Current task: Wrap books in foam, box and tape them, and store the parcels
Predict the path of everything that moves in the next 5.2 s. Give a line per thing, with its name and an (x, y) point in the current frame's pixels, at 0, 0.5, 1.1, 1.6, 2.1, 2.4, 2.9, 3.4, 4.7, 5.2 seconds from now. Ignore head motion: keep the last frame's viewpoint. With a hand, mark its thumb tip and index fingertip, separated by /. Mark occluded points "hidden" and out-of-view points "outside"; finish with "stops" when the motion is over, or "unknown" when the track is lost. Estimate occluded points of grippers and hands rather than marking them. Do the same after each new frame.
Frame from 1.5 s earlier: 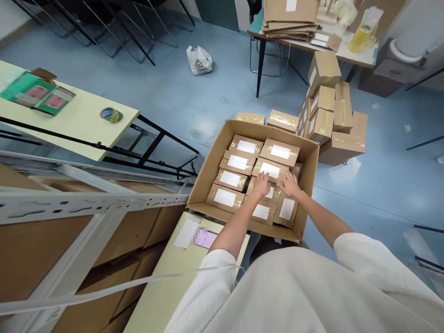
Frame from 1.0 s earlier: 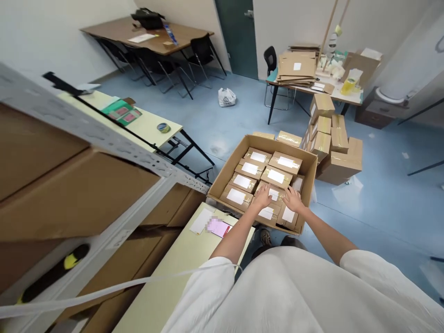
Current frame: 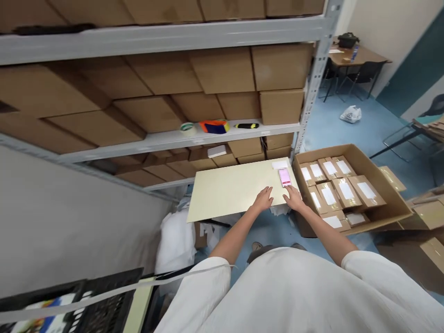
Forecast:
dark-covered book: hidden outside outside outside outside outside outside outside (74, 270) (197, 204)
left hand: (271, 198)/(272, 187) (214, 212)/(212, 200) (152, 279)/(138, 274) outside outside outside outside outside (51, 306)/(35, 293) (185, 210)/(185, 205)
right hand: (284, 195)/(283, 186) (227, 202)/(224, 195) (161, 254)/(149, 253) outside outside outside outside unknown

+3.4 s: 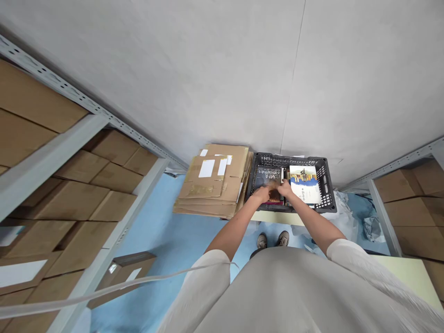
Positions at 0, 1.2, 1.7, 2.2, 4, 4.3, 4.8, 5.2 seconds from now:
dark-covered book: (268, 182) (358, 213) (391, 283) (395, 294) (401, 296) (402, 299) (425, 298) (400, 284)
left hand: (267, 196)/(269, 190) (341, 211)/(352, 201) (389, 277)/(389, 268) (389, 286)/(392, 284) (370, 283)/(385, 289) (373, 286)/(387, 289) (418, 297)/(419, 293) (387, 271)/(390, 266)

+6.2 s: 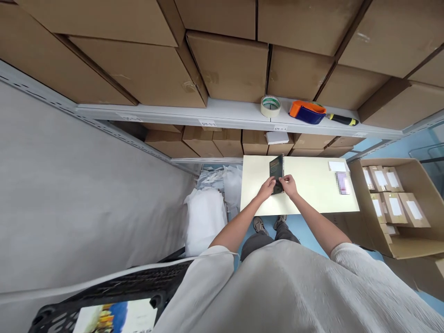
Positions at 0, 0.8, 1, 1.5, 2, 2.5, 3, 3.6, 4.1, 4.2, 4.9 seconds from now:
dark-covered book: (277, 173) (259, 179) (258, 176) (256, 173) stops
black and yellow utility knife: (343, 119) (343, 119) (343, 119) (343, 119) (343, 119) (339, 120) (344, 149) (329, 182) stops
left hand: (273, 181)/(275, 176) (257, 200)/(259, 191) (255, 201)/(256, 188) (254, 195)/(256, 184) (272, 186)/(275, 180) (289, 187)/(289, 181) (298, 190)/(298, 184) (302, 195)/(302, 190) (299, 195)/(299, 191) (299, 194)/(300, 190) (287, 190)/(288, 184)
right hand: (280, 177)/(282, 179) (271, 202)/(268, 195) (268, 201)/(266, 192) (268, 194)/(265, 186) (338, 139)/(337, 131) (342, 124)/(339, 117) (344, 154)/(344, 148) (329, 185)/(328, 182) (329, 176)/(326, 173) (330, 170)/(327, 164) (315, 116)/(311, 111)

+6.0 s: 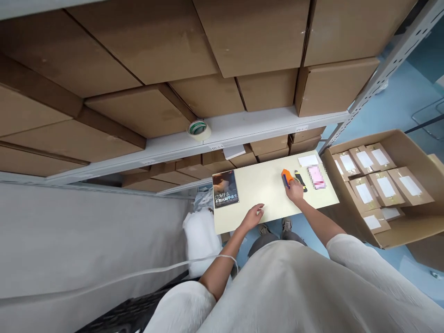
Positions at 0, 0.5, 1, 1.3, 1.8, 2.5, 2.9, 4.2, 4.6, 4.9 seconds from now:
left hand: (263, 211)/(265, 206) (264, 209)/(266, 203) (238, 210)/(239, 203) (215, 230)/(213, 222) (199, 247)/(197, 239) (208, 237)/(205, 234) (213, 234)/(211, 231) (214, 230)/(212, 228) (210, 227)/(208, 224) (211, 227)/(210, 223)
right hand: (288, 186)/(289, 184) (287, 186)/(289, 184) (258, 187)/(258, 185) (226, 202)/(226, 200) (194, 224)/(195, 223) (199, 223)/(200, 224) (206, 218)/(206, 217) (202, 215)/(202, 218) (195, 209)/(194, 210) (195, 212)/(196, 211)

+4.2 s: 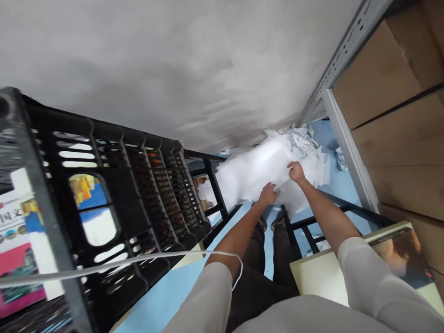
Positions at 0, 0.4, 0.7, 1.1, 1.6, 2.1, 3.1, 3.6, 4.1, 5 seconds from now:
white foam sheet: (260, 170) (270, 168) (271, 172) (271, 173) (314, 217) (346, 299) (343, 326) (344, 324) (335, 297) (336, 301)
left hand: (275, 193)/(276, 185) (284, 196)/(285, 186) (283, 198)/(284, 189) (284, 198)/(286, 187) (307, 219)/(315, 208) (336, 324)/(350, 302) (327, 312)/(339, 287) (324, 303)/(335, 275) (309, 290)/(320, 260) (314, 315)/(333, 294)
right hand: (293, 170)/(287, 167) (307, 169)/(301, 160) (304, 169)/(301, 166) (309, 171)/(304, 165) (354, 231)/(348, 213) outside outside outside unknown

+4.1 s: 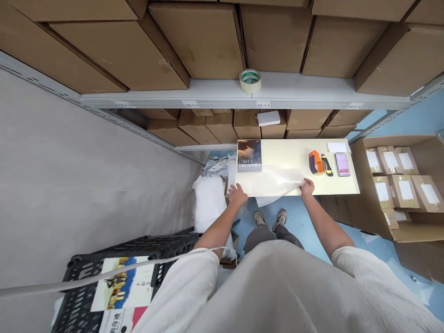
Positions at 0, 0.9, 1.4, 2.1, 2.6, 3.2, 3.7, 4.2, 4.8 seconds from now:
white foam sheet: (266, 181) (261, 180) (258, 180) (258, 180) (255, 180) (254, 179) (254, 179) (260, 178) (258, 176)
left hand: (245, 194)/(239, 183) (259, 195)/(258, 183) (261, 196)/(258, 184) (257, 195)/(257, 183) (256, 195)/(254, 183) (259, 193)/(258, 184) (257, 191)/(256, 182) (251, 194)/(249, 182) (252, 196)/(253, 183)

